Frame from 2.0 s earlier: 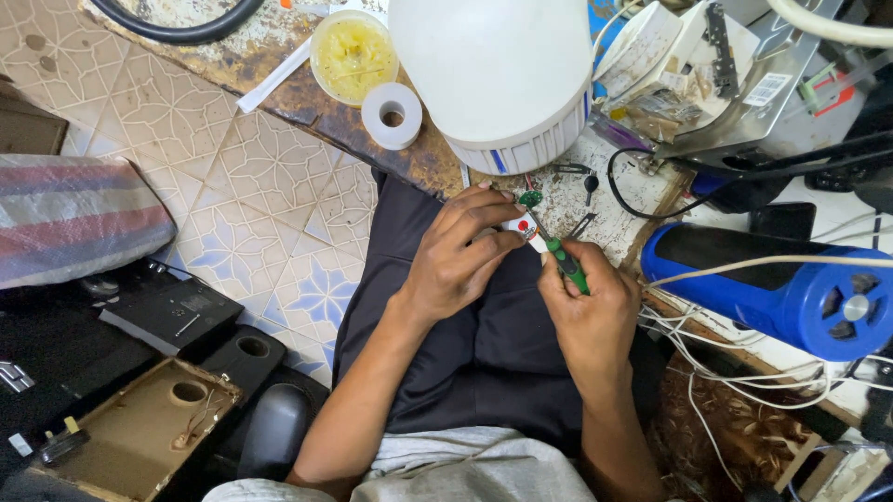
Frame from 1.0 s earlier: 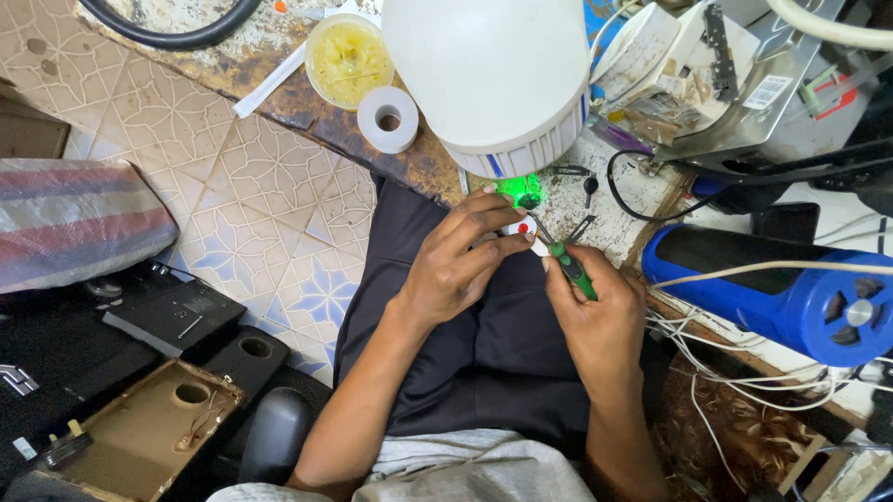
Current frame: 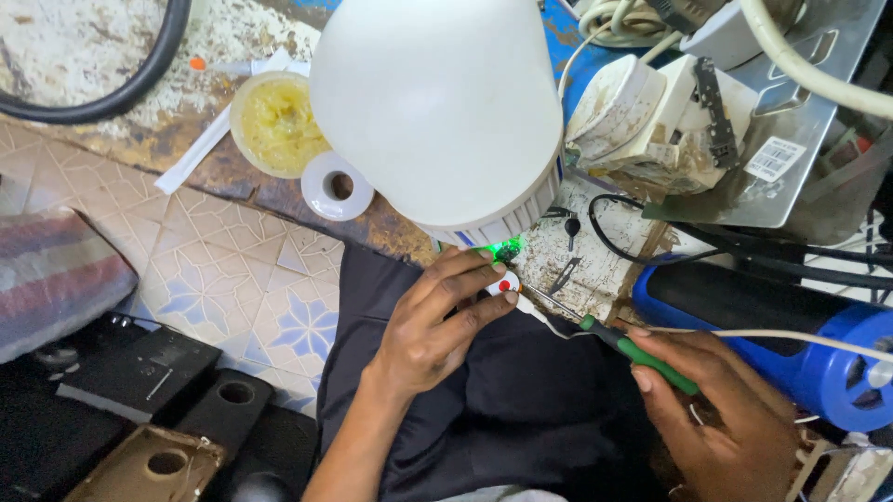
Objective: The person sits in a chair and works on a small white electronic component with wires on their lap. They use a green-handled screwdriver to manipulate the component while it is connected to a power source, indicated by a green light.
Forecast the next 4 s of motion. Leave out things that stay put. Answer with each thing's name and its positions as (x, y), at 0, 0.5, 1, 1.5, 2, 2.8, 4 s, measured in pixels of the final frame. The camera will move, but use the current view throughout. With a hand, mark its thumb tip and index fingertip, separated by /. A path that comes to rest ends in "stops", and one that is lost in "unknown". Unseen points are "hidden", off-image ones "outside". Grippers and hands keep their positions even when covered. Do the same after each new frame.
green-handled screwdriver: (614, 340) (620, 338) (608, 334) (603, 334) (586, 346) (579, 341) (607, 333)
right hand: (636, 364)/(637, 333) (641, 346)/(656, 338) (630, 345)/(643, 340) (622, 346)/(633, 340) (598, 364)/(603, 353) (583, 372)/(590, 346) (636, 338)/(649, 334)

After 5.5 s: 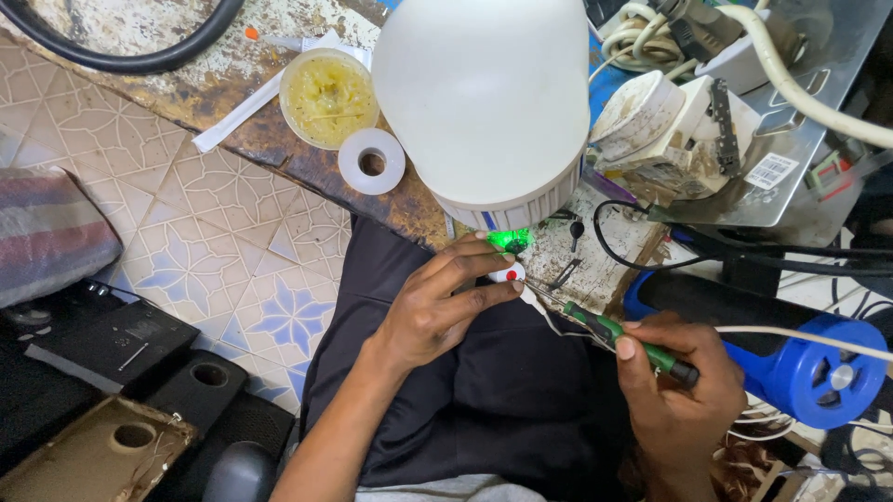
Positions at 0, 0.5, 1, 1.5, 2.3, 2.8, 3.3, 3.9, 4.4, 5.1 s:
green-handled screwdriver: (607, 328) (586, 339) (555, 321) (580, 327) (589, 314) (585, 313) (582, 314) (592, 306) stops
right hand: (629, 337)/(639, 333) (587, 361)/(591, 348) (567, 364)/(566, 347) (580, 349)/(600, 323) (573, 336)/(611, 323) (591, 338)/(605, 317) (591, 338)/(597, 315) (580, 324)/(626, 323) (581, 330)/(612, 320) (584, 328)/(624, 333)

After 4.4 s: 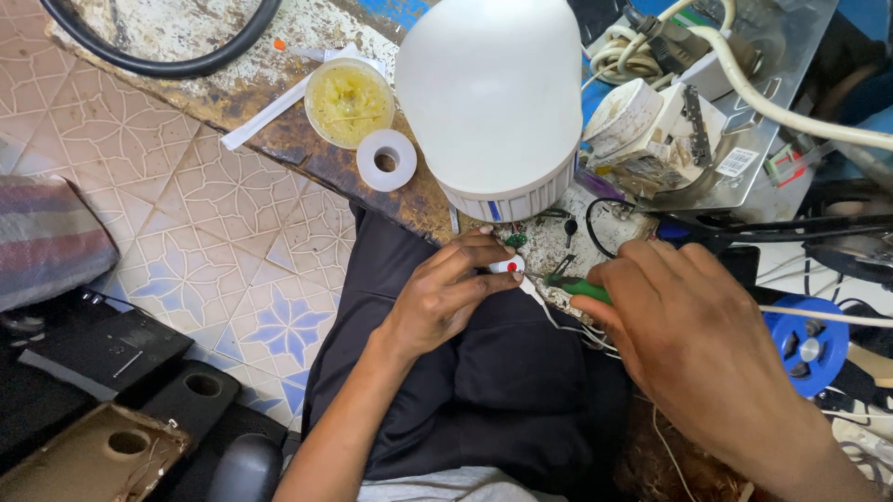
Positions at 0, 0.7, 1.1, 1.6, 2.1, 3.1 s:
green-handled screwdriver: (583, 289) (585, 292) (572, 296) (579, 318) (412, 236) (559, 297)
left hand: (492, 284)/(518, 280) (494, 284)/(520, 278) (495, 289)/(515, 282) (484, 292)/(507, 287) (476, 286)/(482, 282) (499, 289)/(519, 279)
right hand: (576, 308)/(604, 298) (579, 307)/(615, 309) (564, 313)/(605, 319) (579, 336)/(600, 323) (421, 276)/(405, 245) (574, 320)/(575, 304)

